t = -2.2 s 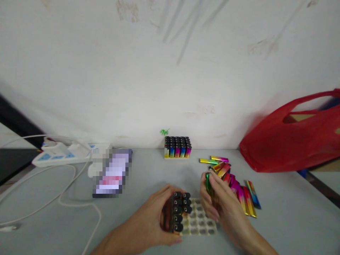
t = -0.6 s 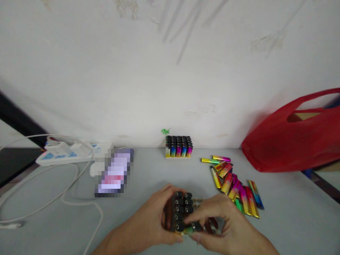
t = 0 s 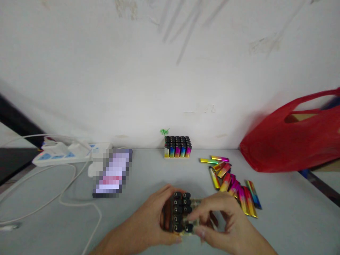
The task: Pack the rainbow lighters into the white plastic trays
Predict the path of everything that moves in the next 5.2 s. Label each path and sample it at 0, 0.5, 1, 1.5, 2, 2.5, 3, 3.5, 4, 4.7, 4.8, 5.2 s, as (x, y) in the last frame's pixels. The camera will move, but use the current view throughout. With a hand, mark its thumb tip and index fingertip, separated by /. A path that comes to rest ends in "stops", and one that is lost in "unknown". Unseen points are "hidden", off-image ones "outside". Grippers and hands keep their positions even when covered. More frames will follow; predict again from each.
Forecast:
gold metallic lighter: (214, 178) (216, 174) (207, 182) (214, 182) (218, 187) (216, 187) (216, 189) (215, 187) (203, 212) (192, 217) (190, 221) (192, 219)
right hand: (192, 228)/(188, 223) (218, 175)/(220, 179) (209, 184)/(210, 183) (211, 173)/(206, 182) (215, 174)/(223, 199) (213, 175)/(218, 199) (213, 178)/(220, 202) (215, 172)/(211, 193) (200, 203)/(200, 208) (190, 221)/(199, 221) (189, 226)/(199, 224) (190, 224)/(198, 224)

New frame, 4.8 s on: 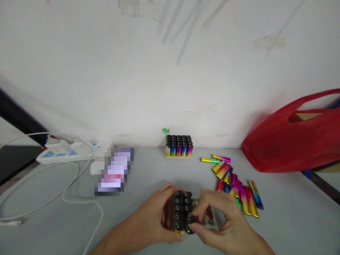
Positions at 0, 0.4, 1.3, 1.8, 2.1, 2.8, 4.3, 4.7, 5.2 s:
green and gold lighter: (210, 159) (210, 159) (208, 161) (200, 173) (199, 180) (200, 181) (212, 186) (218, 186) (217, 185)
left hand: (184, 247)/(187, 204) (184, 249)/(187, 204) (182, 250)/(188, 202) (191, 251)/(186, 188) (191, 247)/(188, 202) (189, 245)/(188, 207) (188, 250)/(188, 206) stops
right hand: (189, 225)/(199, 224) (191, 223)/(199, 223) (204, 179)/(208, 162) (205, 179)/(199, 169) (201, 184)/(200, 180) (200, 182)/(200, 180) (214, 172)/(211, 199) (217, 176)/(223, 199) (216, 174)/(222, 198)

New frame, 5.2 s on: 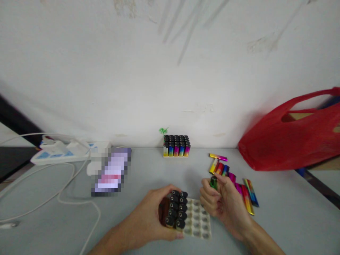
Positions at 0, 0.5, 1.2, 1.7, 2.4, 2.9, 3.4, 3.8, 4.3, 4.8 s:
green and gold lighter: (214, 183) (207, 185) (191, 192) (190, 197) stops
pink and gold lighter: (218, 157) (218, 157) (218, 157) (218, 157) (216, 156) (195, 169) (194, 178) (198, 178) (210, 179) (214, 180)
right hand: (213, 173)/(218, 197) (206, 172)/(204, 191) (190, 190)/(188, 188) (201, 182)/(191, 184) (210, 170)/(215, 156) (204, 178)/(194, 165) (198, 179)/(197, 182) (201, 176)/(199, 175) (209, 169)/(204, 175) (212, 171)/(217, 192)

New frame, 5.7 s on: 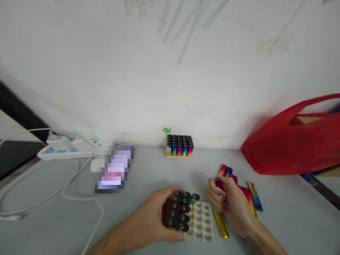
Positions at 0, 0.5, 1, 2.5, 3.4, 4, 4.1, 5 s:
white plastic tray being filled: (191, 218) (191, 217) (190, 210) (189, 208) stops
pink and gold lighter: (219, 184) (213, 185) (196, 196) (194, 247) (204, 197) (198, 198) (197, 198) (196, 197)
left hand: (186, 250)/(188, 203) (181, 246)/(189, 200) (181, 233)/(187, 195) (181, 231)/(186, 198) (183, 235)/(186, 198) (185, 235)/(186, 197) (185, 235)/(186, 197) (184, 233)/(185, 197)
right hand: (214, 176)/(221, 195) (209, 173)/(204, 181) (195, 194)/(193, 194) outside (199, 192)/(199, 202) (193, 203)/(194, 198) (193, 203)/(195, 199) (193, 203)/(192, 196)

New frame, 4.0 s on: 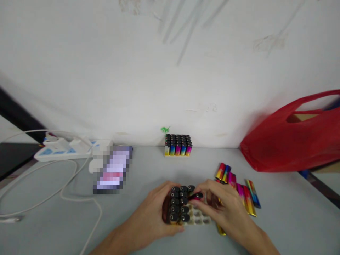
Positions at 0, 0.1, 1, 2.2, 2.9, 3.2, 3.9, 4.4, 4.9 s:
silver and gold lighter: (220, 225) (220, 225) (220, 225) (220, 225) (216, 185) (212, 181) (223, 186) (219, 186) (219, 186)
right hand: (191, 201)/(193, 196) (192, 201)/(193, 197) (192, 201)/(190, 195) (212, 198)/(219, 197) (206, 178)/(210, 179) (208, 172)/(204, 177) (221, 171)/(222, 199) (217, 174)/(223, 201) (216, 176)/(222, 200)

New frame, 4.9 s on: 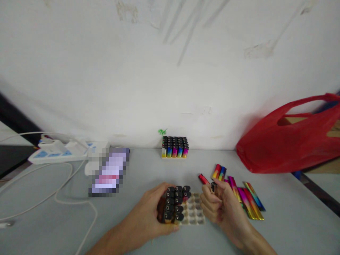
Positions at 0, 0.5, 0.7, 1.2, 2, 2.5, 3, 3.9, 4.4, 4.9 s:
silver and gold lighter: (214, 188) (210, 187) (202, 193) (189, 204) (187, 202) stops
red and gold lighter: (204, 181) (204, 181) (204, 181) (204, 181) (204, 181) (203, 186) (208, 182) (215, 190) (217, 188) (216, 192)
right hand: (211, 178)/(217, 202) (211, 176)/(203, 191) (203, 186)/(198, 196) (186, 208)/(184, 202) (192, 198)/(188, 187) (203, 185)/(206, 187) (203, 182)/(203, 187) (216, 179)/(220, 204) (215, 176)/(222, 203) (213, 178)/(220, 205)

